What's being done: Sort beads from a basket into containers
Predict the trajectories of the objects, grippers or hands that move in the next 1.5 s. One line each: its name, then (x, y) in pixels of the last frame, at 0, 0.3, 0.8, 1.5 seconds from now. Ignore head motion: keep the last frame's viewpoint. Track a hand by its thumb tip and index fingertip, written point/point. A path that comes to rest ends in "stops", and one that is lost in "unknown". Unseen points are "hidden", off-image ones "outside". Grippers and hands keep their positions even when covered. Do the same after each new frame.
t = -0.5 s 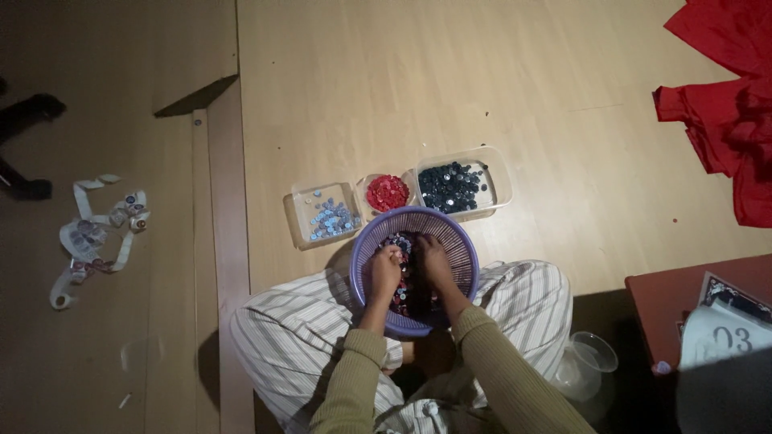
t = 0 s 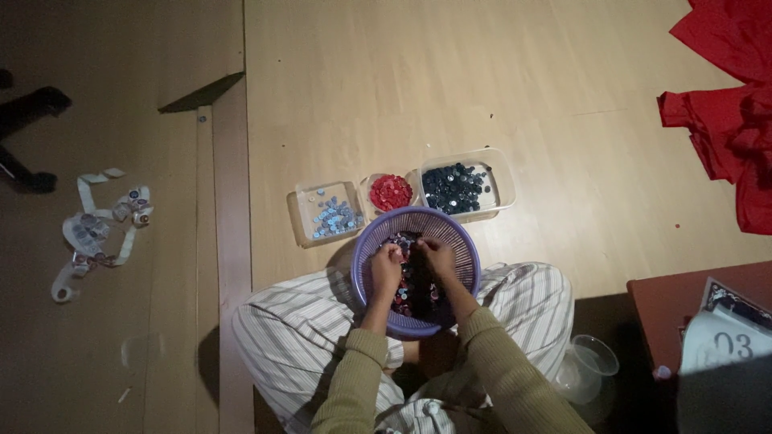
left hand: (397, 249)/(399, 250) (400, 250)/(403, 251) (410, 253)/(407, 257) (413, 255)/(409, 257)

